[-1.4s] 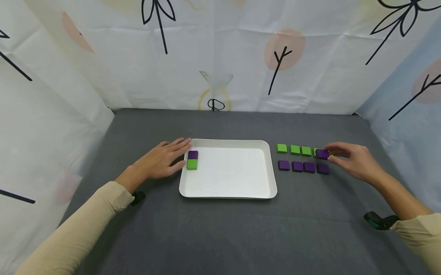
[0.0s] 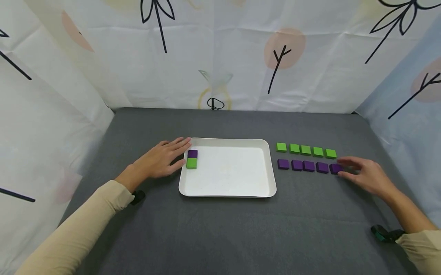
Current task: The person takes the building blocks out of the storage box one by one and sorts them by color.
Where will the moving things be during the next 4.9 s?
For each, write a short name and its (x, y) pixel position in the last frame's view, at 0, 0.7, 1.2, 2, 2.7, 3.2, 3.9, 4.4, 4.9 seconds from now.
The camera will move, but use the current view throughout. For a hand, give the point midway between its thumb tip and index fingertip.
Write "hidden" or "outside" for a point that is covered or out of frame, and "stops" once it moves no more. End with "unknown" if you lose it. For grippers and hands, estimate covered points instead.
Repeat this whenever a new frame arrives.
purple square block: (192, 154) (192, 154) (192, 154) (192, 154) (192, 154) (193, 153) (193, 152) (200, 151) (225, 146)
right hand: (337, 167) (279, 139) (238, 137) (203, 150) (193, 151) (193, 151) (192, 151) (201, 149) (227, 145)

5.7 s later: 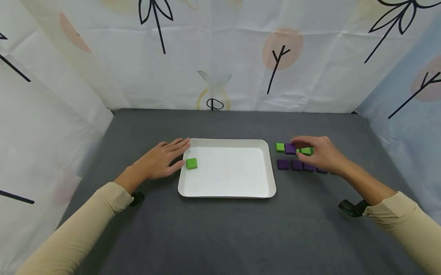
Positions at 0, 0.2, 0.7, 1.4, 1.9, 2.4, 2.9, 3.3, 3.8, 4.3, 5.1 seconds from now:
purple square block: (290, 149) (301, 152) (337, 159) (350, 171) stops
green square block: (192, 163) (192, 163) (192, 163) (192, 163) (192, 163) (192, 163) (192, 163) (192, 163) (192, 163) (192, 163) (205, 159)
right hand: (294, 148) (306, 151) (342, 160) (355, 172) (354, 170) (329, 150) (270, 143) (234, 149) (203, 157) (194, 163) (204, 158)

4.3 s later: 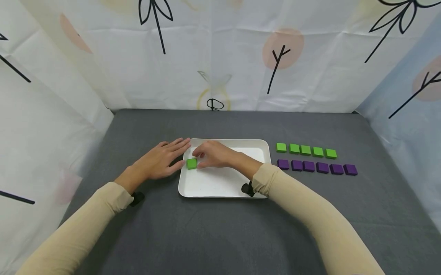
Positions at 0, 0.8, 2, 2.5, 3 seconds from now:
green square block: (192, 163) (205, 159) (281, 144) (310, 144) (336, 146)
right hand: (194, 163) (204, 159) (284, 144) (314, 144) (341, 145)

